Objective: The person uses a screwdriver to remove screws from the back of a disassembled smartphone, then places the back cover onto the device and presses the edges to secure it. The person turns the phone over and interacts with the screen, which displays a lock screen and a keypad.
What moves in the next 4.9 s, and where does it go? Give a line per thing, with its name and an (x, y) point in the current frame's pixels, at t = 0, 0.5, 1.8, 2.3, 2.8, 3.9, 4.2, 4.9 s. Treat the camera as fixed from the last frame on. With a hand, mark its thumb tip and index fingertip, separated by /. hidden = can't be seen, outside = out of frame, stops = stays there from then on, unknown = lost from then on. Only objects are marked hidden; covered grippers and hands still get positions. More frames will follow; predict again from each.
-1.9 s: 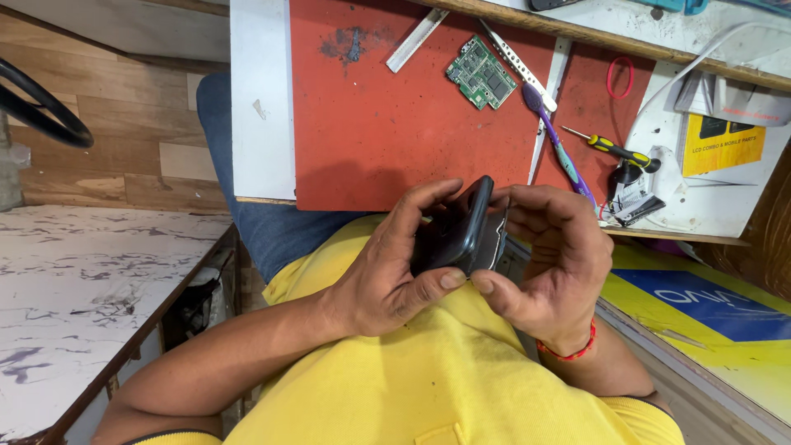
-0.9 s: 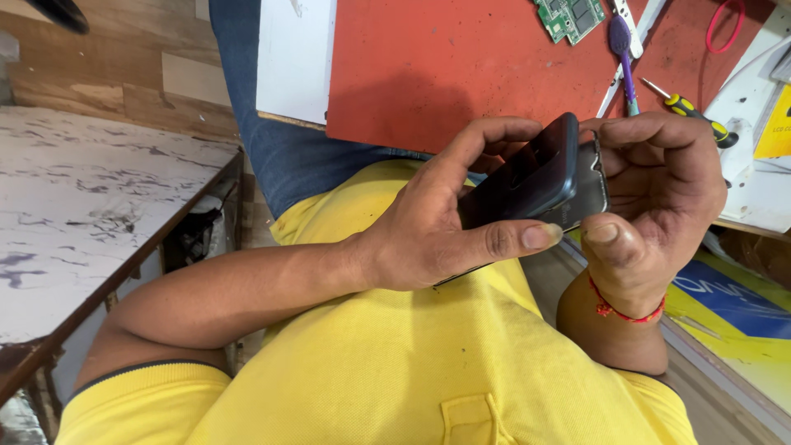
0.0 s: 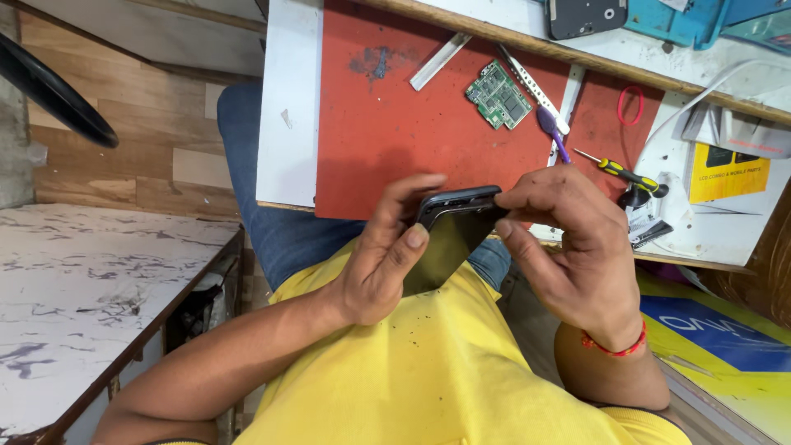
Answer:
dark blue smartphone with a loose black screen: (447, 232) (451, 233) (461, 226) (456, 233) (440, 219) (431, 218) (430, 213) (432, 209)
left hand: (421, 233)/(441, 188) (445, 265)/(439, 222) (461, 249)/(453, 213) (435, 236)/(443, 204) (414, 214)/(427, 189) (396, 245)/(399, 239) (388, 264)/(395, 248) (459, 260)/(379, 174)
right hand: (504, 224)/(507, 199) (515, 227)/(504, 213) (480, 190)/(452, 172) (472, 179)/(444, 164) (462, 178)/(464, 175) (448, 174)/(452, 168) (440, 179)/(448, 167) (437, 174)/(437, 158)

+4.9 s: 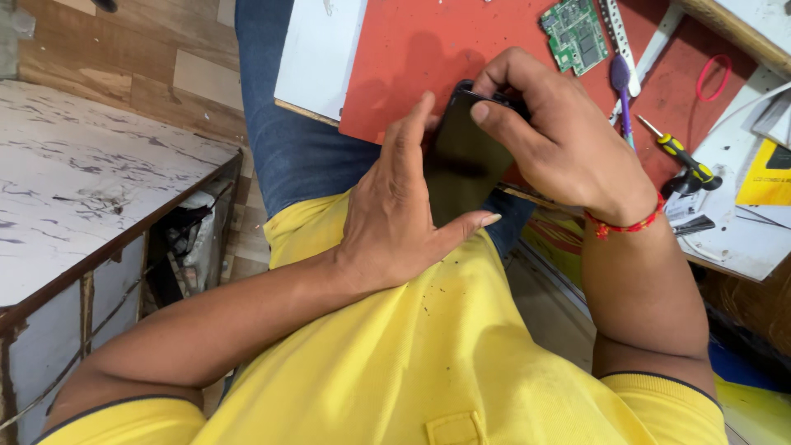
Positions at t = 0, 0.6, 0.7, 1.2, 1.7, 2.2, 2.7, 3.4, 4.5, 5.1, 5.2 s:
dark blue smartphone with a loose black screen: (467, 155) (450, 176) (444, 192) (437, 215) (439, 212) (440, 226) (448, 160) (430, 92) (408, 91) (440, 103) (441, 106)
left hand: (482, 218)/(418, 101) (481, 219)/(441, 96) (470, 234)/(449, 111) (467, 250)/(462, 147) (459, 246)/(460, 147) (447, 206)/(461, 157) (458, 176)/(441, 81) (456, 121)/(386, 25) (433, 112)/(352, 34) (478, 139)/(403, 48) (483, 146)/(405, 49)
right hand: (482, 115)/(486, 97) (526, 96)/(521, 69) (517, 148)/(520, 128) (500, 206)/(495, 197) (489, 229)/(475, 219) (465, 243)/(455, 242) (490, 219)/(507, 205) (487, 213)/(493, 188) (489, 191)/(495, 161) (498, 171)/(502, 137) (499, 163)/(505, 125)

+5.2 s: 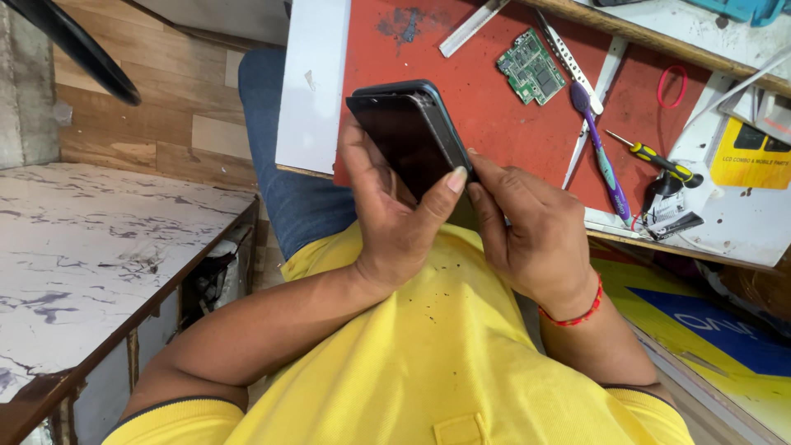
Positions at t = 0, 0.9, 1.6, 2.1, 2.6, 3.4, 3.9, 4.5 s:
dark blue smartphone with a loose black screen: (413, 148) (430, 168) (428, 185) (422, 183) (440, 175) (436, 149) (465, 142) (460, 95)
left hand: (454, 178)/(376, 105) (456, 198)/(397, 130) (425, 169)/(408, 121) (423, 174)/(407, 128) (412, 158)/(422, 117) (431, 130)/(439, 111) (470, 142)/(474, 111) (440, 17)/outside
right hand: (473, 189)/(471, 157) (471, 167)/(471, 151) (469, 220)/(471, 199) (469, 218)/(466, 196) (501, 209)/(495, 187) (454, 211)/(456, 181) (467, 178)/(461, 152) (528, 174)/(536, 119)

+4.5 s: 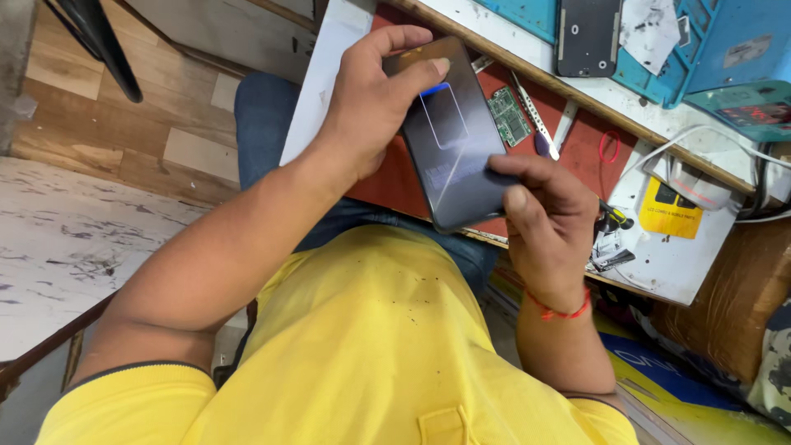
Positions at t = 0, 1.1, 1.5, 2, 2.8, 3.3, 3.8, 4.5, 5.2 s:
dark blue smartphone with a loose black screen: (450, 133) (447, 120) (510, 142) (486, 132) (427, 239) (427, 237) (431, 242) stops
left hand: (439, 69)/(430, 39) (409, 71)/(399, 45) (433, 94)/(461, 110) (436, 148)/(450, 90) (406, 212)/(455, 207) (406, 211)/(453, 206) (417, 217)/(458, 208) (423, 225)/(458, 204) (433, 225)/(469, 208)
right hand: (502, 205)/(511, 160) (483, 171)/(519, 130) (537, 157)/(591, 124) (528, 178)/(549, 143) (481, 214)/(495, 196) (482, 217)/(484, 198) (467, 221)/(494, 199) (464, 223)/(490, 201) (451, 226)/(491, 201)

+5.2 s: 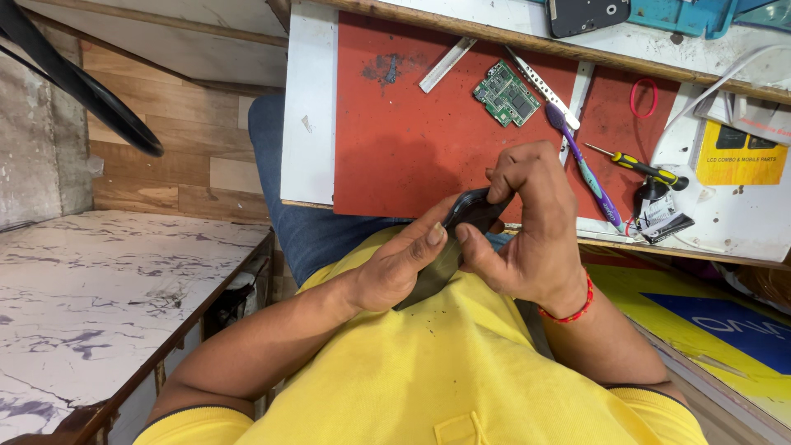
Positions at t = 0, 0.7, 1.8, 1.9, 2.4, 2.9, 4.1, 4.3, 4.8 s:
dark blue smartphone with a loose black screen: (445, 250) (449, 234) (466, 168) (465, 166) (464, 164) (476, 196) (423, 244) (434, 240) (438, 237)
left hand: (439, 229)/(484, 196) (434, 203)/(482, 187) (362, 183)/(413, 177) (382, 198)/(414, 182) (381, 198)/(401, 182) (387, 216)/(411, 207) (430, 209)/(419, 221) (436, 212)/(426, 196) (440, 248)/(427, 217)
right hand: (460, 225)/(499, 192) (473, 226)/(495, 186) (539, 108)/(528, 114) (543, 108)/(527, 111) (549, 120)/(532, 123) (567, 156)/(555, 154) (485, 204)/(490, 192) (479, 207)/(487, 195) (486, 221)/(493, 206)

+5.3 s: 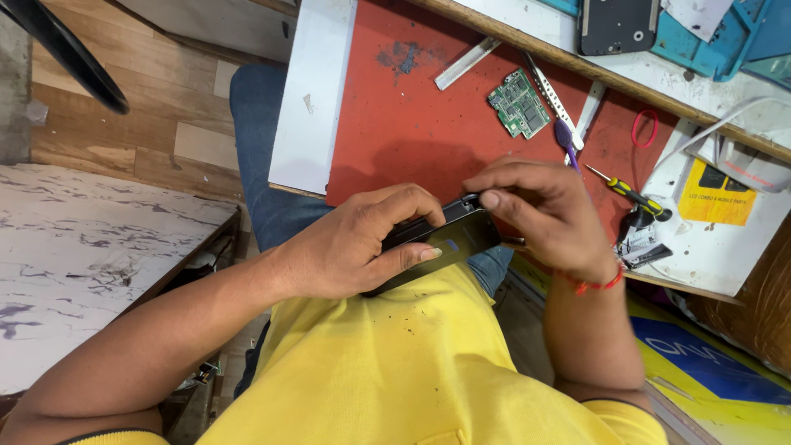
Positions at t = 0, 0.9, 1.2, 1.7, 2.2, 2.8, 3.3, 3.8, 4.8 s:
dark blue smartphone with a loose black screen: (435, 244) (414, 238) (406, 233) (405, 213) (417, 213) (426, 210) (413, 159) (415, 159) (429, 153)
left hand: (433, 256)/(434, 223) (404, 235)/(408, 211) (382, 232)/(387, 207) (377, 214)/(375, 187) (407, 200)/(383, 149) (449, 205)/(389, 121) (416, 136)/(362, 80) (418, 137)/(360, 77) (400, 118)/(439, 105)
right hand: (487, 200)/(475, 190) (496, 206)/(473, 191) (481, 220)/(465, 201) (473, 222)/(470, 174) (449, 223)/(465, 179) (463, 236)/(467, 196) (470, 257)/(470, 227) (467, 256)/(475, 230) (467, 225)/(457, 205)

